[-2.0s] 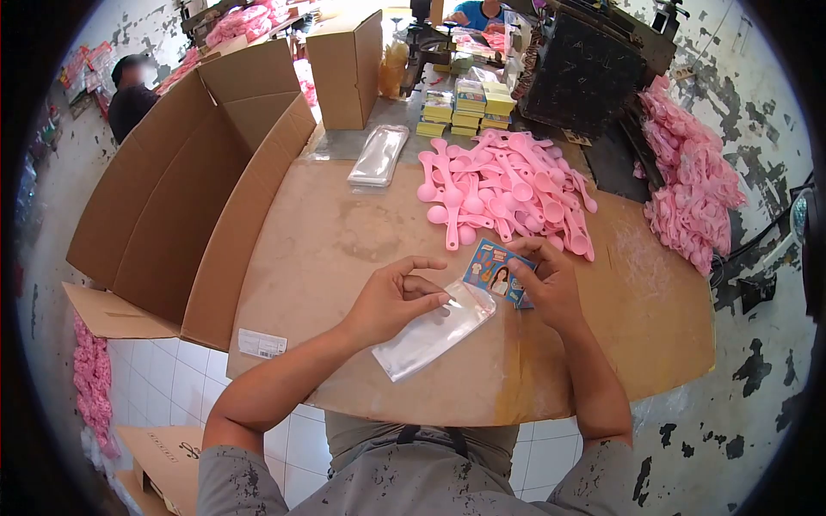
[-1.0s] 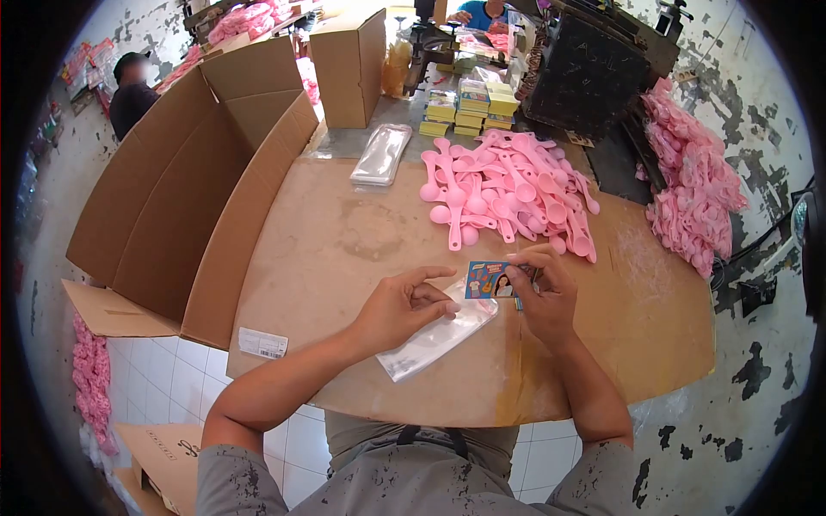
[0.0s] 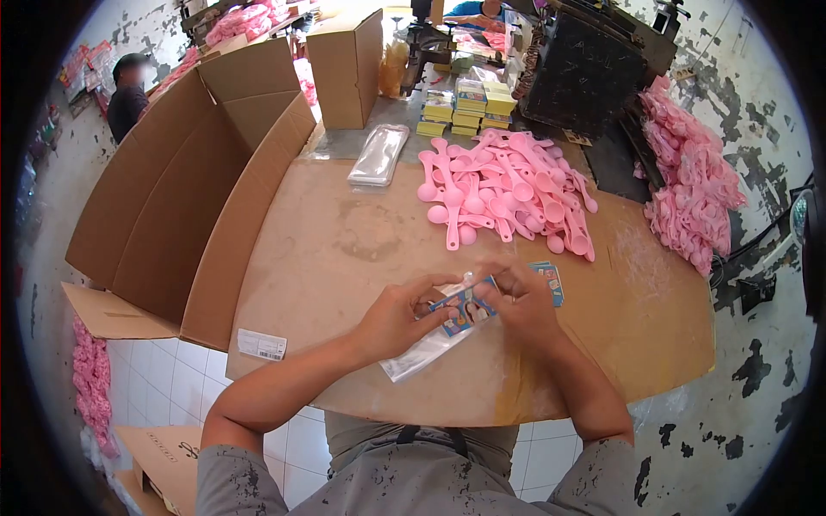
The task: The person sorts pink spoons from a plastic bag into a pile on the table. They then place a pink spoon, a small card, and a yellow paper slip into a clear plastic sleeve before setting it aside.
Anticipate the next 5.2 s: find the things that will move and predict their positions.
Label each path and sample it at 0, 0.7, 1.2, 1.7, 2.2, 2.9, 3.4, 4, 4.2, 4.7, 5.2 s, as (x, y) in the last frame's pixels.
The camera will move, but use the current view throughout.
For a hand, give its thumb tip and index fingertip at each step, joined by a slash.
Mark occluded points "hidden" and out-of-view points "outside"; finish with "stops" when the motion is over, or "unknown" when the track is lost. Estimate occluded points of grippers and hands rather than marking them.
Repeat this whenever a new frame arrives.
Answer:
blue picture card with yellow back: (465, 307) (430, 316) (430, 320) (427, 332) (424, 341) (432, 341) (445, 331) (428, 351) (429, 343) (433, 326) (435, 320)
pink plastic spoon: hidden hidden (493, 274) (472, 299) (455, 312) (438, 340) (451, 318) (438, 338) (439, 329) (441, 316) (441, 311)
left hand: (449, 313)/(456, 279) (443, 297)/(450, 280) (446, 296)/(454, 277) (447, 308)/(455, 296) (450, 312)/(461, 300) (443, 305)/(456, 288) (445, 311)/(456, 276) (441, 309)/(445, 275) (442, 304)/(445, 273) (432, 285)/(441, 283) (429, 279)/(440, 273)
right hand: (477, 290)/(477, 270) (560, 199)/(557, 182) (499, 279)/(474, 255) (484, 294)/(457, 270) (480, 297)/(447, 257) (462, 317)/(454, 302) (463, 285)/(456, 257) (460, 285)/(452, 271) (532, 238)/(535, 237) (667, 280)/(672, 249) (641, 252)/(643, 228)

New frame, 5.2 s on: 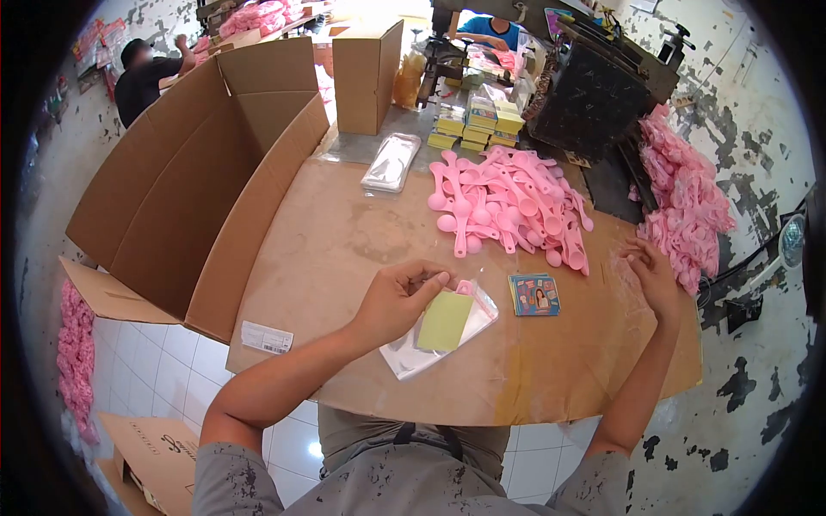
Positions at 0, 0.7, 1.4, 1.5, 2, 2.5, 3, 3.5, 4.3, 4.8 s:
blue picture card with yellow back: (445, 320) (450, 327) (469, 320) (469, 323) (467, 323) (466, 307) (250, 152) hidden hidden hidden
clear plastic sleeve: (447, 316) (451, 322) (469, 316) (469, 318) (467, 320) (466, 307) (251, 150) hidden hidden hidden
pink plastic spoon: (452, 312) (451, 324) (467, 322) (467, 324) (464, 328) (462, 314) (253, 155) hidden hidden hidden
blue picture card with yellow back: (534, 294) (534, 294) (534, 294) (534, 294) (534, 294) (534, 294) (534, 294) (515, 290) (506, 302) (510, 277)
left hand: (443, 281)/(452, 277) (447, 285)/(457, 281) (449, 293)/(455, 283) (444, 295)/(454, 285) (449, 295)/(454, 290) (452, 288)/(457, 274) (425, 255)/(422, 238) (449, 302)/(445, 292) (446, 292)/(448, 286) (450, 285)/(454, 273)
right hand: (634, 268)/(636, 246) (472, 306)/(468, 292) (493, 295)/(487, 286) (495, 297)/(487, 287) (491, 300)/(488, 294) (482, 313)/(477, 296) (546, 287)/(546, 267) (528, 297)/(529, 285) (512, 294)/(509, 279) (515, 274)/(516, 258)

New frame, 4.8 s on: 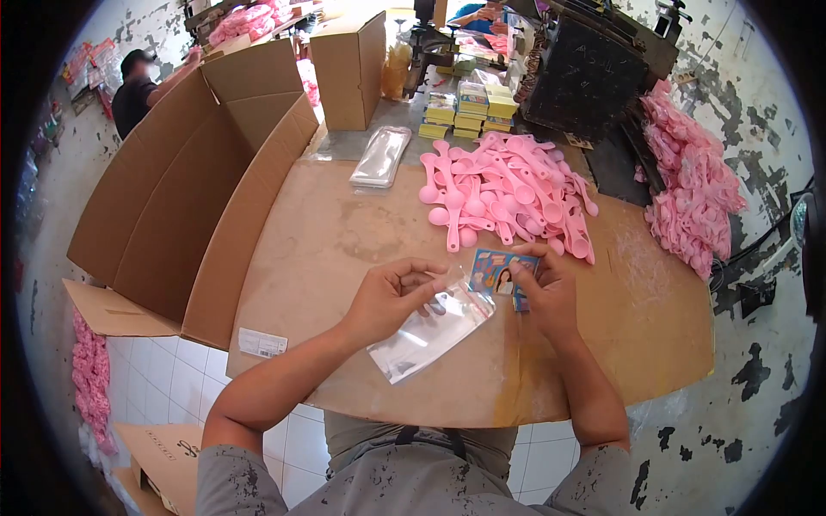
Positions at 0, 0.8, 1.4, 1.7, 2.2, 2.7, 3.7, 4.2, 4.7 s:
blue picture card with yellow back: (503, 272) (440, 327) (442, 328) (440, 333) (442, 338) (437, 340) (440, 350) (446, 347) (456, 321)
clear plastic sleeve: (432, 326) (434, 331) (434, 334) (431, 335) (434, 335) (439, 328) (437, 339) (448, 335) (456, 317)
pink plastic spoon: hidden hidden (564, 246) (507, 274) (496, 279) (444, 336) (448, 329) (451, 339) (456, 320)
left hand: (439, 284)/(444, 270) (450, 310)/(461, 290) (451, 311)/(465, 297) (454, 317)/(464, 299) (457, 323)/(466, 307) (451, 312)/(467, 296) (439, 317)/(454, 274) (445, 315)/(460, 277) (443, 291)/(456, 268)
right hand: (509, 269)/(510, 251) (482, 301)/(479, 295) (562, 245)/(567, 227) (509, 264)/(521, 228) (500, 271)/(516, 233) (491, 293)/(485, 280) (471, 285)/(471, 273) (535, 262)/(536, 258) (667, 277)/(668, 257)

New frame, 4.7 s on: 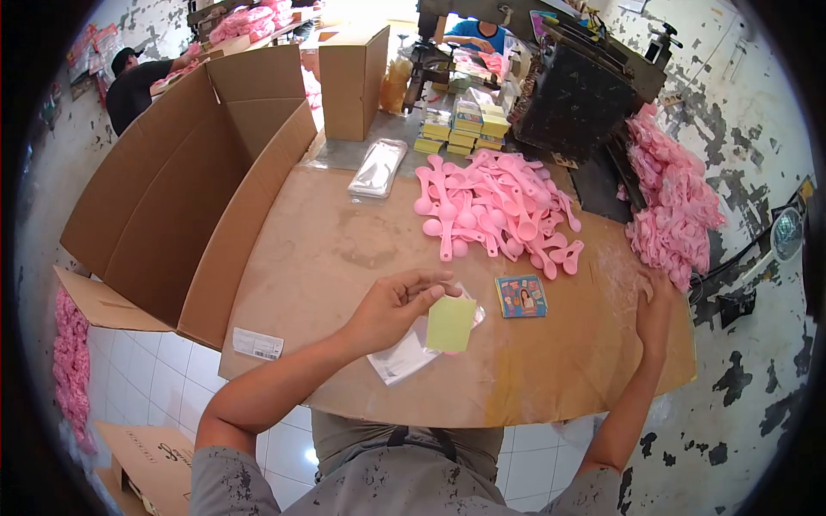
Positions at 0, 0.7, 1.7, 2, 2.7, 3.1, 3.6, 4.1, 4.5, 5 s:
blue picture card with yellow back: (450, 324) (454, 325) (453, 312) (425, 258) (309, 177) stops
clear plastic sleeve: (452, 320) (454, 320) (453, 312) (422, 253) (309, 179) stops
pink plastic spoon: (450, 324) (455, 329) (450, 320) (430, 267) (307, 188) stops
left hand: (441, 294)/(452, 275) (442, 301)/(453, 290) (443, 296)/(451, 272) (406, 253)/(408, 245) (440, 311)/(439, 292) (432, 305)/(431, 291) (437, 300)/(434, 293) (438, 304)/(433, 296) (435, 302)/(434, 295) (441, 310)/(447, 293)
right hand: (646, 287)/(647, 269) (475, 302)/(469, 294) (475, 321)/(476, 312) (516, 298)/(502, 296) (653, 289)/(657, 278) (641, 262)/(633, 256) (631, 258)/(624, 257) (667, 273)/(679, 266) (640, 282)/(625, 272) (598, 294)/(598, 283)

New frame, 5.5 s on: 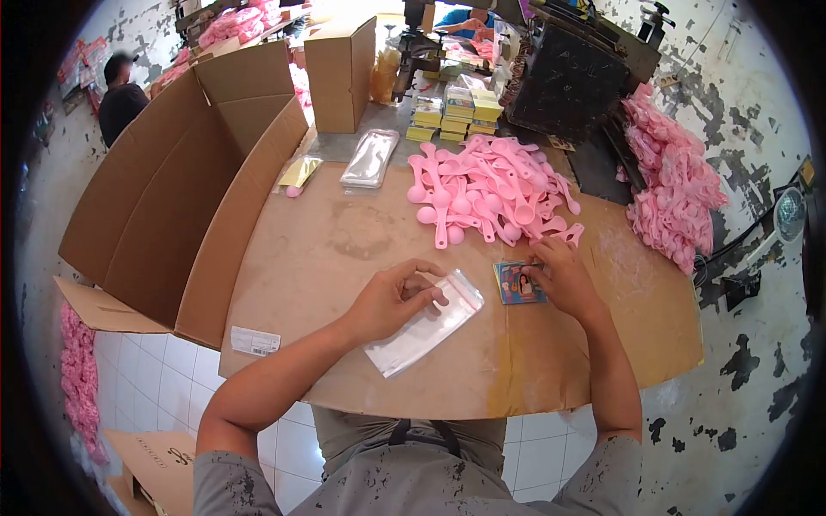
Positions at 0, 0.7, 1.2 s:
blue picture card with yellow back: (521, 283) (458, 300) (429, 321)
right hand: (528, 274)/(530, 259) (470, 287)/(468, 270) (536, 244)/(538, 231)

